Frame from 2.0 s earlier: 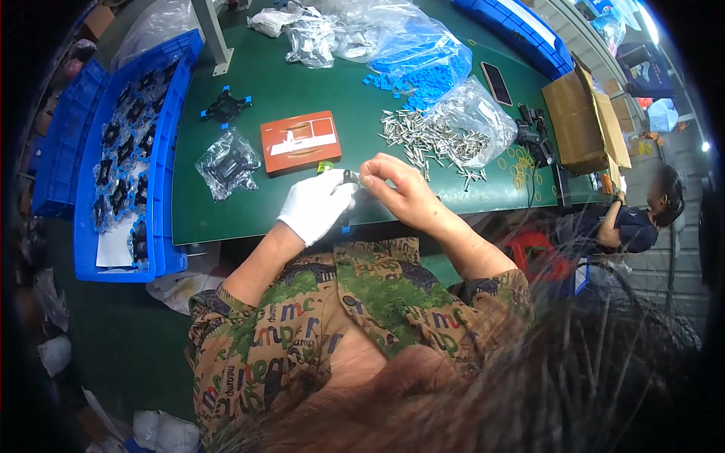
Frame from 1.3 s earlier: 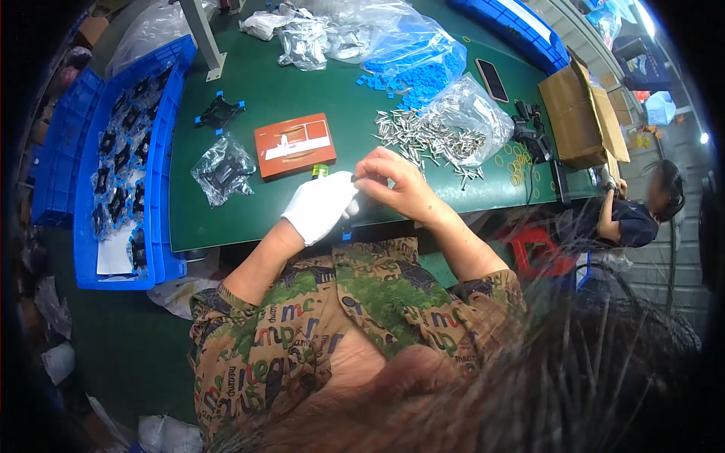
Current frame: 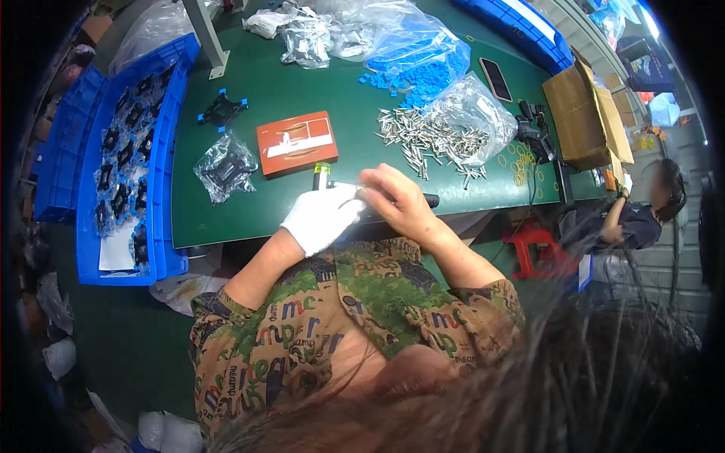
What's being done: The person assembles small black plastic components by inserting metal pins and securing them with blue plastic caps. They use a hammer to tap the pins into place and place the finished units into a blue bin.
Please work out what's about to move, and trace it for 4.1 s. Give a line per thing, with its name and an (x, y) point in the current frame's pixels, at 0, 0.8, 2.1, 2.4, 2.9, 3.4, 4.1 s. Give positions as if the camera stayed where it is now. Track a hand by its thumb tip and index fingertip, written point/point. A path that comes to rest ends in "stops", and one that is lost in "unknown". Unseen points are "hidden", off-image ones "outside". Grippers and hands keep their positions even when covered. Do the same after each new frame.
black X-shaped plastic bracket: (365, 215) (355, 252) (344, 235) (346, 232) (346, 233) (348, 228) (350, 261)
left hand: (355, 205)/(356, 201) (353, 236)/(357, 239) (352, 214)/(355, 219) (350, 214)/(356, 217) (349, 217)/(357, 216) (354, 209)/(351, 219) (348, 253)/(341, 256)
right hand: (367, 193)/(362, 180) (364, 221)/(353, 211) (380, 91)/(378, 86) (370, 107)/(370, 102) (372, 95)/(370, 89) (364, 106)/(367, 99) (360, 249)/(369, 244)

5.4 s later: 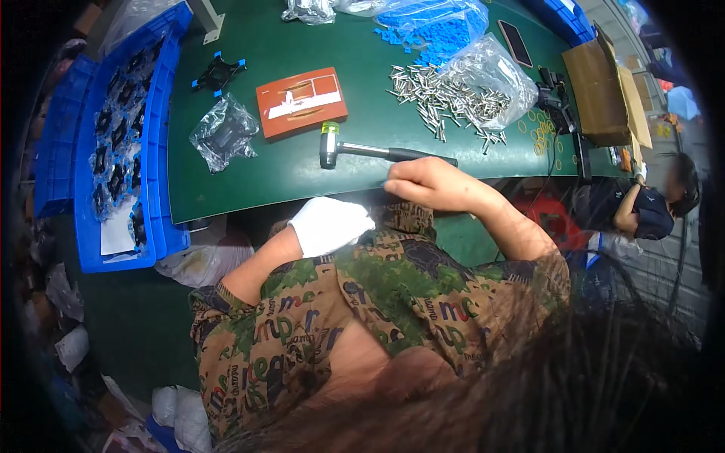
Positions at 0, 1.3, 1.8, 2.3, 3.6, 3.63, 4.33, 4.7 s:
right hand: (391, 189)/(398, 190) (390, 206)/(395, 204) (386, 213)/(393, 208) (383, 222)/(391, 216) (383, 212)/(390, 207) (382, 212)/(389, 208) (382, 208)/(388, 205) (380, 214)/(387, 209)

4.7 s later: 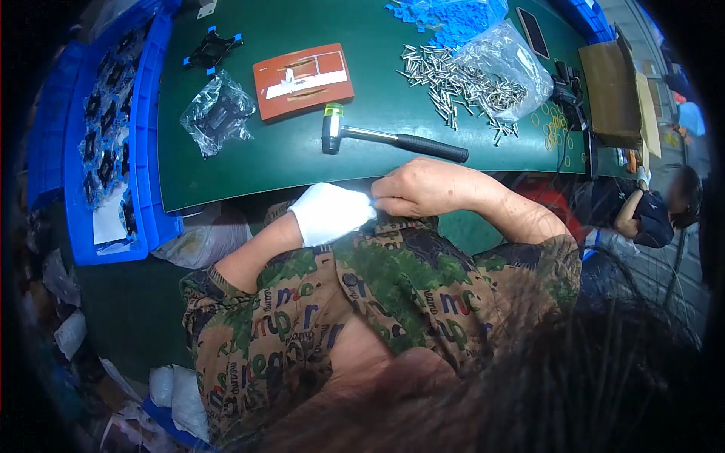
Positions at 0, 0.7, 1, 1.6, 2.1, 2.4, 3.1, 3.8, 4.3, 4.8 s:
black X-shaped plastic bracket: (369, 224) (307, 218) (284, 162) (356, 136) (373, 144) (375, 145) (375, 149) (376, 184) (375, 202) (373, 191)
small blue plastic cap: (373, 203) (334, 171) (318, 159) (387, 120) (402, 135) (404, 138) (401, 167) (398, 192) (398, 212) (397, 199)
small metal pin: hidden hidden hidden hidden hidden hidden (371, 128) (373, 148) (371, 165) hidden
left hand: (366, 216)/(361, 216) (327, 202)/(342, 186) (259, 172)/(275, 124) (335, 130)/(337, 101) (351, 137)/(359, 115) (353, 140)/(361, 119) (365, 147)/(363, 132) (367, 166)/(372, 164) (368, 188)/(372, 185) (371, 171)/(370, 175)
right hand: (384, 206)/(391, 200) (385, 171)/(385, 163) (447, 114)/(450, 102) (446, 115)/(450, 109) (431, 122)/(419, 111) (429, 119)/(415, 108) (385, 138)/(377, 128) (392, 154)/(375, 143) (387, 168)/(374, 157) (397, 134)/(385, 122)

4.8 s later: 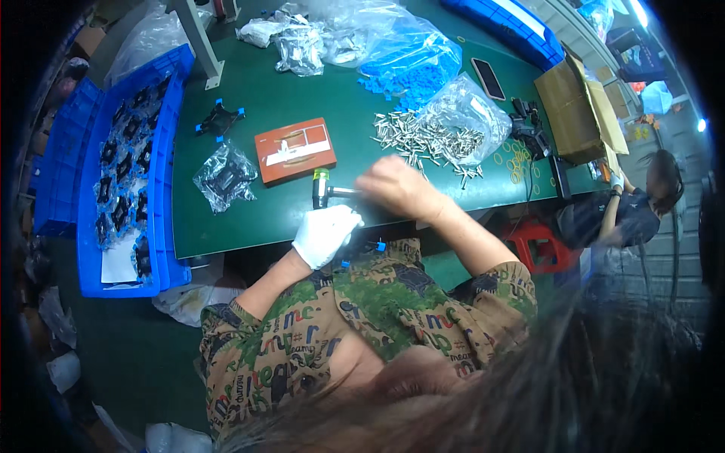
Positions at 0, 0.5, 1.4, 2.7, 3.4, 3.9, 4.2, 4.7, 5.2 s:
black X-shaped plastic bracket: (359, 241) (361, 240) (367, 253) (370, 266) stops
small blue plastic cap: (381, 246) (382, 246) (384, 264) hidden hidden hidden hidden hidden hidden
small blue plastic cap: hidden hidden (369, 225) hidden hidden hidden (386, 227) (376, 238) (373, 237)
left hand: (356, 224)/(356, 228) (354, 222)/(358, 229) (364, 243)/(360, 245) (373, 259)/(360, 261) (373, 257)/(358, 261) (374, 256)/(361, 258) (374, 256)/(364, 256) (370, 254)/(360, 254) (369, 253)/(357, 254)
right hand: (375, 190)/(364, 180) (397, 100)/(387, 95) (374, 225)/(366, 219) (375, 251)/(367, 244) (375, 250)/(368, 244) (381, 244)/(383, 242) (391, 231)/(394, 230) (384, 242)/(384, 239) (381, 241)/(381, 238)

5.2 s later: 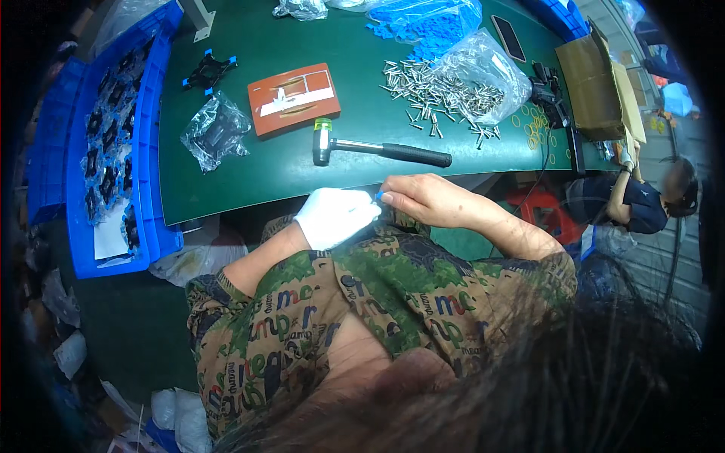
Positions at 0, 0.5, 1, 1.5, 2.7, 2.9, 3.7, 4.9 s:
small blue plastic cap: (379, 196) (380, 202) (384, 201) (387, 199) hidden hidden (380, 202) (382, 211)
left hand: (374, 213)/(361, 213) (378, 217)/(361, 217) (383, 217)/(370, 217) (380, 217)/(369, 218) (375, 217)/(361, 218) (375, 218)/(362, 218) (375, 218)/(361, 219) (379, 229)/(367, 227)
right hand: (388, 200)/(388, 197) (388, 207)/(393, 203) (398, 201)/(406, 199) (397, 203)/(403, 201) (390, 212)/(400, 211) (388, 211)/(397, 210) (390, 205)/(394, 204) (393, 216)/(399, 210)

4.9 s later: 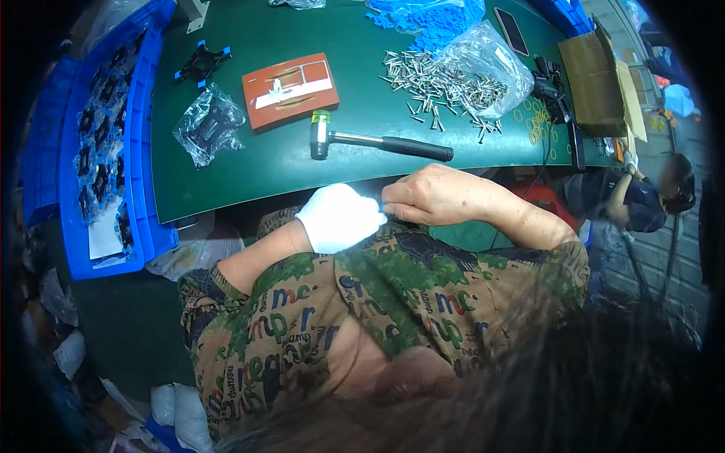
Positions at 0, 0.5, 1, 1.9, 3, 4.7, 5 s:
black X-shaped plastic bracket: (381, 228) (374, 217) (295, 84) (297, 82) (297, 76) (238, 19) (223, 28)
mallet with yellow tip and black handle: (374, 143) (374, 143) (373, 141) (380, 70) (376, 80) (391, 127) (369, 122)
left hand: (378, 225)/(366, 223) (373, 225)/(375, 217) (272, 90)/(282, 74) (283, 84)/(283, 76) (279, 84)/(274, 80) (243, 13)/(235, 10) (186, 44)/(184, 44)
right hand: (393, 212)/(399, 205) (384, 215)/(399, 223) (385, 155)/(387, 137) (391, 100)/(387, 82) (383, 110)/(375, 100) (400, 144)/(406, 130) (335, 111)/(338, 98)

